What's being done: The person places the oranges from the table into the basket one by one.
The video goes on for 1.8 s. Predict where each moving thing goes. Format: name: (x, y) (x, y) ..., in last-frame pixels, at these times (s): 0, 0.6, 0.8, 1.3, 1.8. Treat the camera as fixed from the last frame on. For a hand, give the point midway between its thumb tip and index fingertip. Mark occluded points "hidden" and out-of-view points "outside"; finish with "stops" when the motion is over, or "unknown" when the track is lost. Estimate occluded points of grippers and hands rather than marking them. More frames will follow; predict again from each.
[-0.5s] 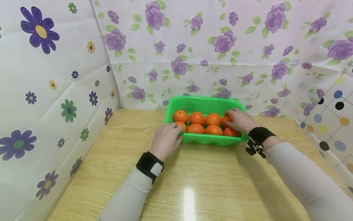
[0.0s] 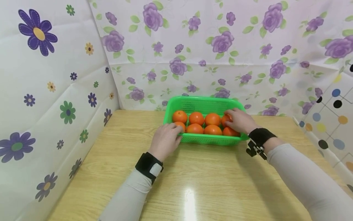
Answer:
right hand: (221, 118) (224, 118) (224, 118) (228, 122) unknown

